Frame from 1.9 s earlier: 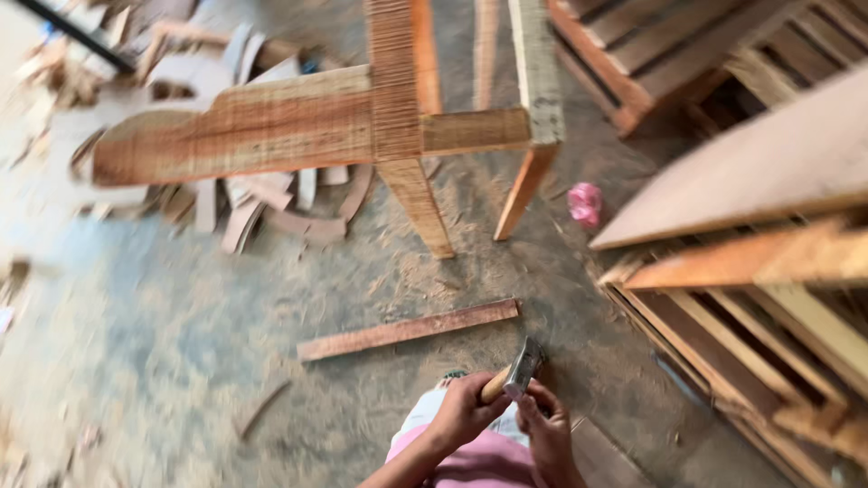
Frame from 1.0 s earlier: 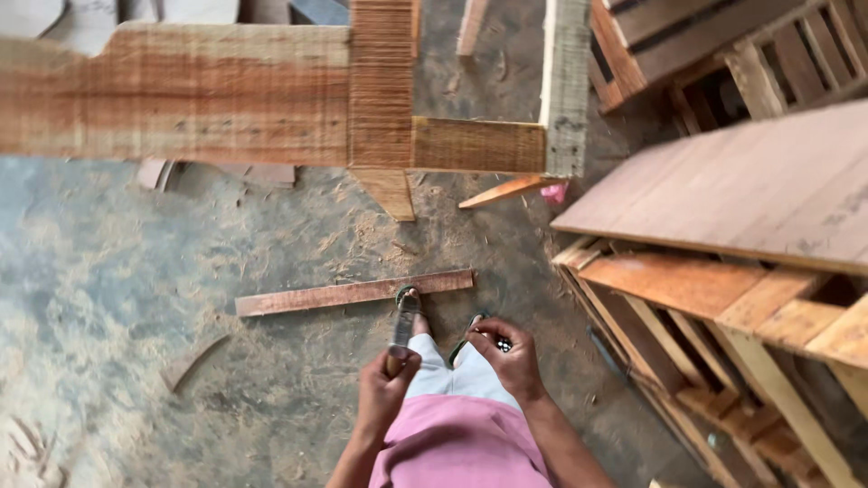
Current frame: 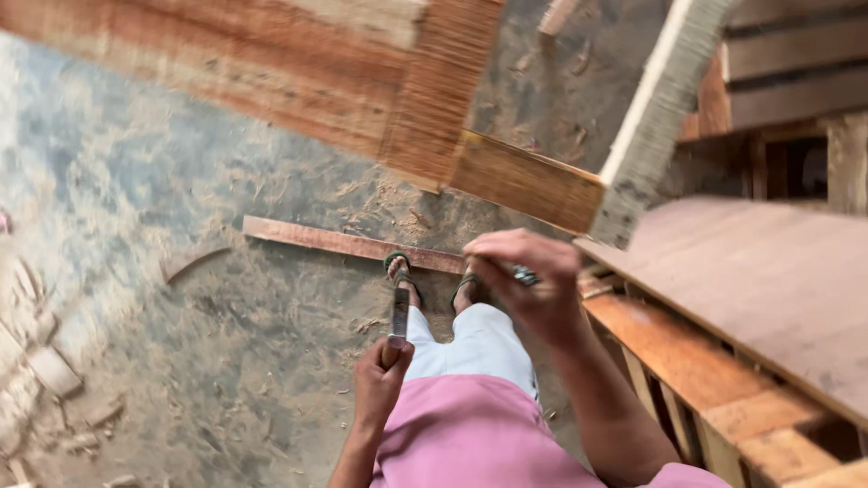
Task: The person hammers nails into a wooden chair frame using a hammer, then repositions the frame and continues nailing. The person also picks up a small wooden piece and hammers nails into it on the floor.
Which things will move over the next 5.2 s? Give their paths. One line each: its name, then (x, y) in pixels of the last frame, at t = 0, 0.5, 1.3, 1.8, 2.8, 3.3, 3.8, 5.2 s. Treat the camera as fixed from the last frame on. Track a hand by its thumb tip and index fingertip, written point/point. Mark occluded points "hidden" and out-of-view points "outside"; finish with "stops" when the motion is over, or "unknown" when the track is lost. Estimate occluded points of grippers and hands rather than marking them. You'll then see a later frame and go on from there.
hammer with wooden handle: (396, 332) (362, 321) (329, 314) (289, 302) (315, 223) (338, 213) (267, 220) (345, 226)
bunch of nails: (523, 275) (449, 184) (443, 175) (436, 178) (426, 182) (425, 183) (458, 189) (472, 207)
single steel nail: (443, 265) (417, 176) (418, 160) (415, 162) hidden hidden hidden (422, 167)
left hand: (409, 347)/(403, 357) (375, 330)/(368, 339) (345, 324)/(345, 332) (311, 323)/(316, 310) (303, 260)/(267, 211) (326, 254)/(300, 202) (313, 228)/(304, 232) (360, 248)/(355, 231)
right hand: (471, 261)/(477, 252) (399, 176)/(404, 168) (402, 153)/(404, 149) (400, 156)/(402, 148) (400, 159)/(396, 148) (399, 164)/(398, 153) (416, 188)/(439, 145) (451, 190)/(463, 187)

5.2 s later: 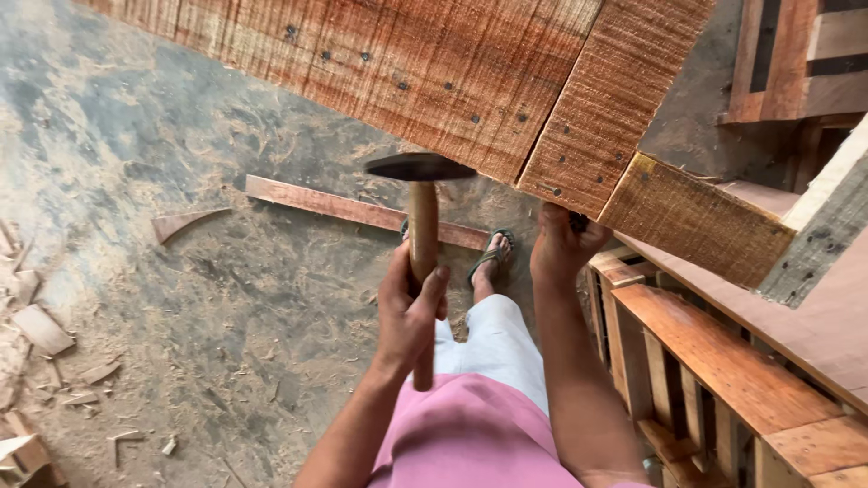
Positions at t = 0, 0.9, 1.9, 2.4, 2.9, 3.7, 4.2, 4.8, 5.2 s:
hammer with wooden handle: (423, 237) (444, 237) (445, 241) (440, 240) (438, 236) (413, 243) (385, 336) (468, 268) (487, 408)
left hand: (444, 268)/(434, 243) (455, 281)/(446, 246) (461, 281)/(450, 250) (461, 277)/(453, 248) (455, 274)/(446, 246) (428, 276)/(417, 245) (405, 354)/(390, 329) (436, 323)/(426, 263) (471, 394)/(461, 376)
right hand: (552, 199)/(568, 195) (556, 200)/(572, 197) (557, 195)/(567, 191) (553, 194)/(564, 192) (554, 197)/(563, 204) (516, 211)/(566, 109) (524, 207)/(586, 118) (530, 209)/(592, 116) (525, 200)/(597, 120)

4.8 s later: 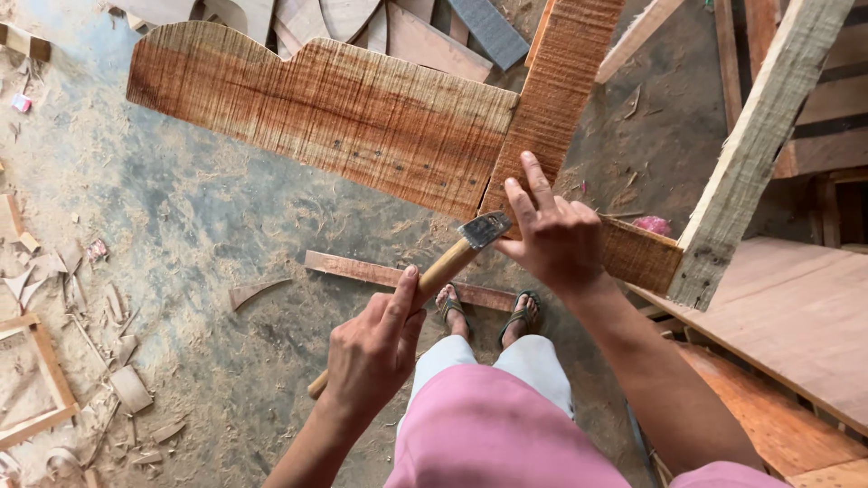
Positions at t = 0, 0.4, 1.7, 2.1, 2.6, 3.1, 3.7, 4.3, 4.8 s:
hammer with wooden handle: (437, 275) (424, 327) (426, 272) (423, 276) (436, 307) (394, 265) (475, 303) (458, 294) (428, 285)
bunch of nails: hidden hidden hidden hidden hidden hidden (484, 329) (483, 323) (509, 300)
left hand: (419, 315)/(407, 269) (415, 320)/(408, 306) (402, 319)/(391, 303) (403, 321)/(387, 312) (414, 343)/(402, 329) (399, 329)/(384, 326) (462, 344)/(452, 335) (453, 338)/(440, 330) (428, 335)/(420, 330)
right hand: (491, 245)/(514, 181) (484, 238)/(518, 183) (492, 245)/(516, 188) (496, 238)/(520, 181) (498, 240)/(519, 191) (487, 234)/(517, 202) (508, 298)/(483, 296) (515, 290)/(498, 301) (442, 356)/(442, 346)

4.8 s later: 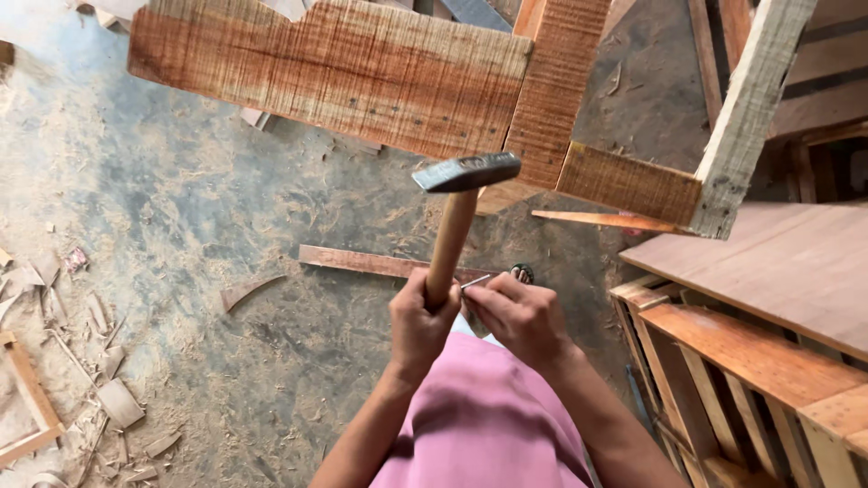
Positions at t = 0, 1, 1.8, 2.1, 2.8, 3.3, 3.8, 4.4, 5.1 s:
hammer with wooden handle: (452, 233) (388, 282) (401, 274) (428, 258) (518, 259) (503, 270) (392, 379) (503, 243) (458, 230)
bunch of nails: (530, 246) (600, 176) (595, 185) (592, 187) hidden hidden hidden hidden (577, 315)
single steel nail: (476, 281) (558, 164) (556, 173) (552, 173) hidden hidden hidden hidden hidden
left hand: (455, 282)/(446, 279) (431, 325)/(425, 327) (429, 320)/(420, 325) (440, 311)/(427, 298) (483, 291)/(462, 257) (477, 304)/(458, 271) (461, 305)/(447, 292) (478, 278)/(462, 276) (475, 290)/(456, 297)
right hand: (471, 301)/(471, 289) (556, 166)/(558, 159) (556, 172)/(557, 164) (553, 174)/(554, 165) (550, 177)/(552, 167) (593, 181)/(584, 128) (545, 204)/(582, 136) (656, 202)/(636, 222) (595, 297)/(583, 297)

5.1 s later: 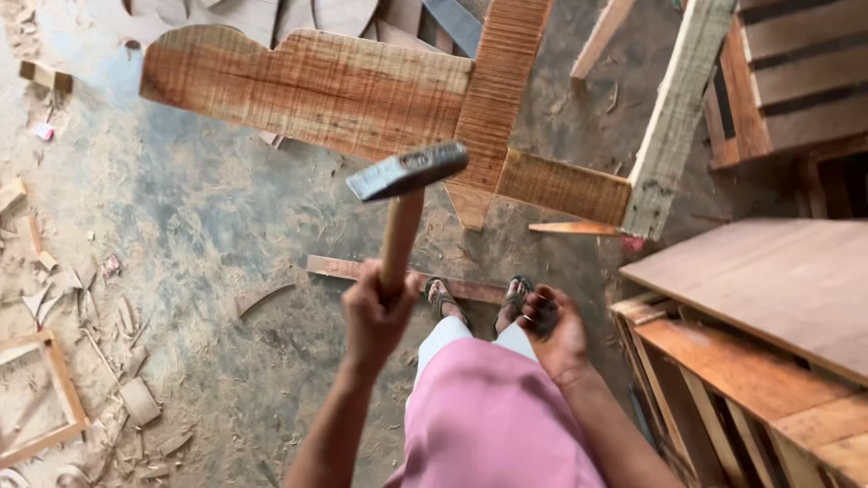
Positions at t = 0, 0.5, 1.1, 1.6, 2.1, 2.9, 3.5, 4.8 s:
hammer with wooden handle: (401, 224) (391, 253) (424, 210) (412, 206) (392, 200) (365, 299) (382, 280) (425, 225)
bunch of nails: (540, 314) (475, 274) (454, 255) (445, 285) (481, 243) (506, 182) (505, 177) hidden
single steel nail: hidden hidden hidden (439, 249) (434, 233) hidden hidden hidden
left hand: (416, 279)/(399, 285) (419, 304)/(408, 295) (425, 256)/(415, 245) (418, 248)/(406, 245) (440, 249)/(430, 242) (394, 329)/(386, 330) (401, 321)/(392, 328) (408, 266)/(388, 228)
right hand: (557, 297)/(544, 297) (480, 250)/(478, 241) (454, 238)/(452, 227) (454, 254)/(444, 251) (454, 233)/(450, 230) (475, 173)/(483, 168) (469, 168)/(484, 166) (470, 175)/(491, 181)

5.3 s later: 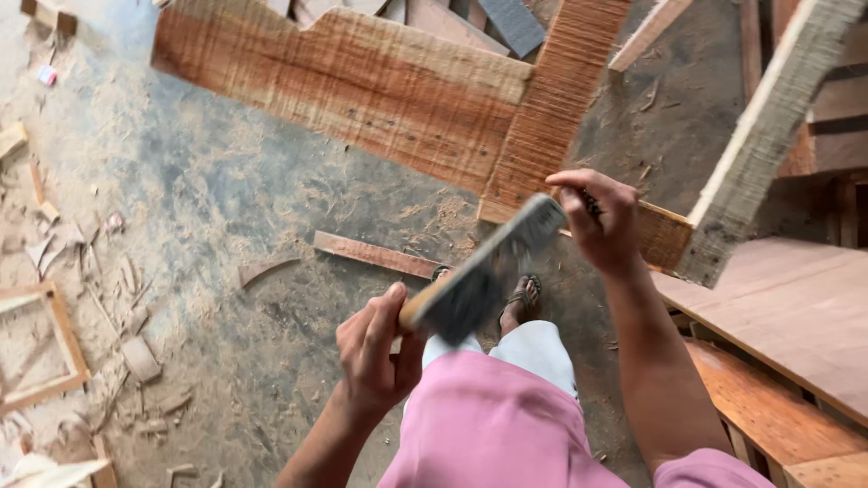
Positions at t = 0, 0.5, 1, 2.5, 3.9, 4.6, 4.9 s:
hammer with wooden handle: (454, 287) (442, 255) (441, 249) (353, 283) (408, 278) (410, 286) (401, 282)
bunch of nails: (591, 206) hidden hidden hidden (560, 245) hidden hidden
left hand: (424, 316)/(398, 282) (422, 306)/(405, 274) (424, 305)/(403, 267) (357, 312)/(347, 304) (401, 313)/(381, 291) (413, 325)/(397, 304) (415, 326)/(405, 308)
right hand: (570, 183)/(555, 179) (600, 165)/(585, 161) (597, 171)/(579, 167) (577, 235)/(575, 237) (538, 223)/(541, 232) (521, 228)/(532, 221) (520, 238)/(530, 227)

